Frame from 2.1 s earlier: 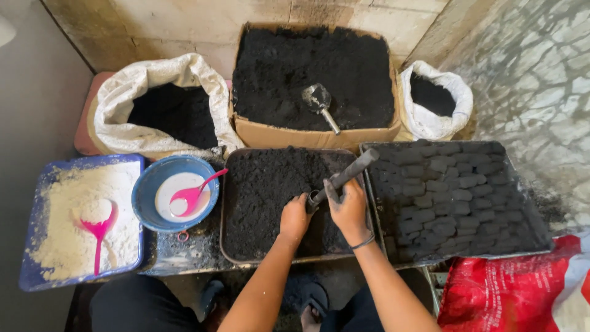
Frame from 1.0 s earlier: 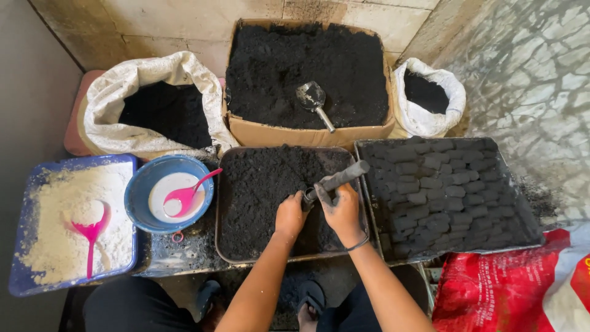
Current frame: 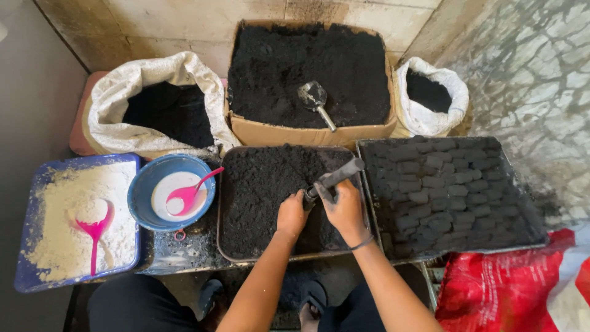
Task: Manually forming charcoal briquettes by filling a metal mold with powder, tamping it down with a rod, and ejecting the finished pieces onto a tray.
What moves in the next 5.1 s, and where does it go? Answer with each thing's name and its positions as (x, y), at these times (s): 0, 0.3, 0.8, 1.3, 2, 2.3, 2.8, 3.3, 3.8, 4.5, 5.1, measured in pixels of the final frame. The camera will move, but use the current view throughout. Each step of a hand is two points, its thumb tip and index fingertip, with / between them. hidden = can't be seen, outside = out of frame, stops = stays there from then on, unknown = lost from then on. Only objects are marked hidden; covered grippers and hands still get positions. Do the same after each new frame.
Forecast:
dark tamping rod: (335, 178) (333, 182) (339, 171) (330, 178) (329, 175) (335, 169) (329, 171) (332, 166) (333, 172) (338, 171) (347, 168)
right hand: (320, 180)/(324, 185) (316, 183)/(321, 190) (323, 178)/(323, 177) (317, 182)/(321, 187) (314, 181)/(321, 185) (320, 174)/(326, 177) (318, 178)/(322, 175) (318, 174)/(323, 176) (319, 179)/(324, 181) (323, 177)/(327, 175) (333, 170)/(335, 167)

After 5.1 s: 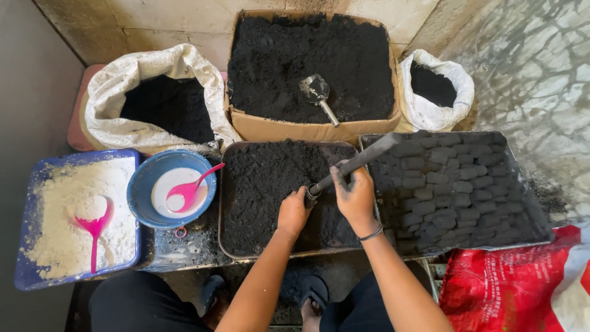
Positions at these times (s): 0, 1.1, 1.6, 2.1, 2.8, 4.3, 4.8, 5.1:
dark tamping rod: (351, 165) (337, 169) (342, 173) (349, 162) (337, 169) (331, 166) (346, 165) (327, 174)
right hand: (337, 167)/(338, 164) (322, 176)/(326, 175) (321, 178)/(326, 177) (335, 166)/(334, 164) (322, 175)/(326, 173) (321, 165)/(328, 168) (337, 164)/(344, 159) (319, 178)/(324, 174)

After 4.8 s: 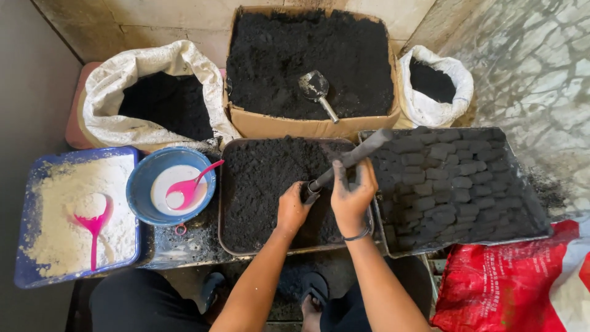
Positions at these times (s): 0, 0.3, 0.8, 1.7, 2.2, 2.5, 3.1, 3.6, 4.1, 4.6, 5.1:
dark tamping rod: (347, 160) (328, 170) (331, 162) (337, 162) (340, 166) (342, 162) (337, 157) (333, 162) (339, 154) (342, 161) (342, 162)
right hand: (337, 160)/(345, 155) (319, 174)/(325, 170) (317, 167)/(328, 167) (327, 165)/(335, 158) (332, 171)/(339, 160) (329, 165)/(337, 163) (325, 161)/(334, 158) (321, 167)/(332, 168) (328, 158)/(335, 153) (335, 165)/(346, 145) (334, 170)/(343, 152)

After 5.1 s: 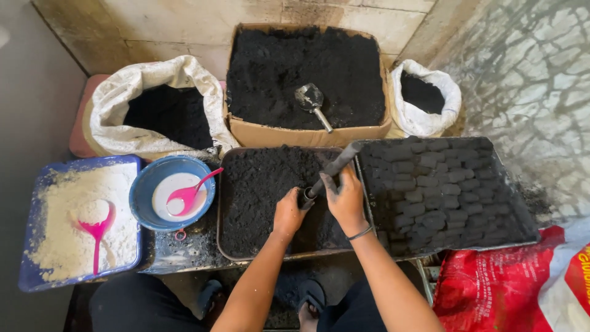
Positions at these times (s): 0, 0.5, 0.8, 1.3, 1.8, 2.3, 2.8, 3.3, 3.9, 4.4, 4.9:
dark tamping rod: (333, 169) (333, 163) (328, 165) (330, 164) (328, 167) (333, 165) (334, 168) (345, 167) (337, 171) stops
right hand: (326, 175)/(334, 159) (326, 168)/(336, 152) (320, 171)/(328, 158) (322, 168)/(330, 154) (320, 171)/(326, 160) (324, 168)/(330, 160) (326, 173)/(331, 164) (340, 169)/(341, 164) (328, 175)/(332, 166) (317, 172)/(323, 168) (325, 176)/(334, 162)

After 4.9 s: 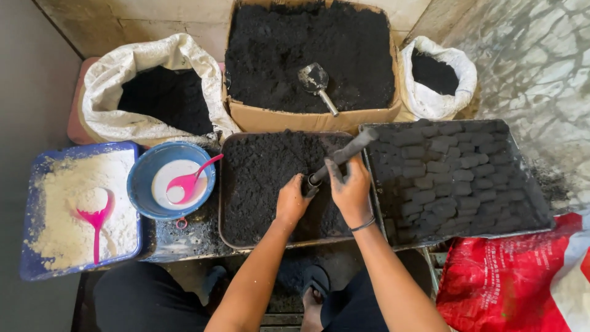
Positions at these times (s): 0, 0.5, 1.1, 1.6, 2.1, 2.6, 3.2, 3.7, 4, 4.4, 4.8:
dark tamping rod: (341, 156) (335, 154) (341, 158) (328, 156) (344, 157) (341, 157) (340, 151) (336, 149) (333, 157) (369, 147) (342, 161)
right hand: (330, 162)/(341, 147) (322, 157)/(330, 150) (332, 156)/(338, 145) (318, 159)/(325, 164) (334, 157)/(339, 154) (325, 162)/(334, 150) (326, 159)/(332, 147) (322, 158)/(329, 153) (323, 163)/(328, 162) (354, 148)/(359, 148) (339, 174)/(341, 163)

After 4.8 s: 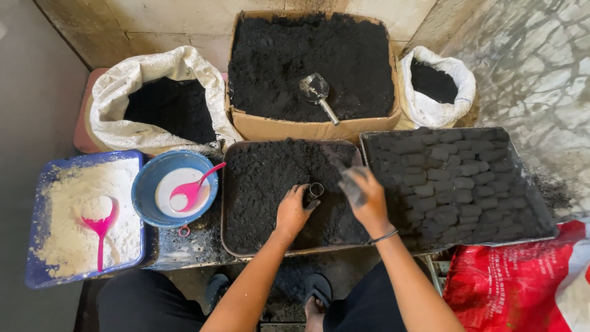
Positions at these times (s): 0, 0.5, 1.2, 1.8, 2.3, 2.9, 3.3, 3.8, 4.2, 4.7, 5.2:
dark tamping rod: (343, 172) (326, 207) (326, 214) (326, 214) (327, 206) (331, 208) (350, 214) (335, 252) (337, 254) (334, 257) (337, 271)
metal tube mold: (313, 194) (313, 197) (320, 191) (312, 179) (295, 179) (296, 177) (301, 174) (308, 169) (312, 171) (312, 174) (318, 189)
left hand: (317, 205)/(308, 188) (312, 206)/(309, 190) (317, 192)/(311, 188) (314, 175)/(311, 183) (294, 179)/(303, 185) (296, 172)/(301, 181) (302, 169)/(308, 181) (306, 164)/(316, 174) (313, 168)/(321, 179) (314, 171)/(321, 180) (320, 188)/(325, 195)
right hand: (340, 185)/(343, 174) (330, 221)/(323, 217) (321, 170)/(328, 167) (310, 199)/(318, 185) (318, 213)/(331, 211) (322, 213)/(331, 216) (342, 208)/(340, 214) (335, 272)/(328, 273) (332, 271)/(326, 280) (328, 269)/(325, 282) (329, 261)/(320, 268)

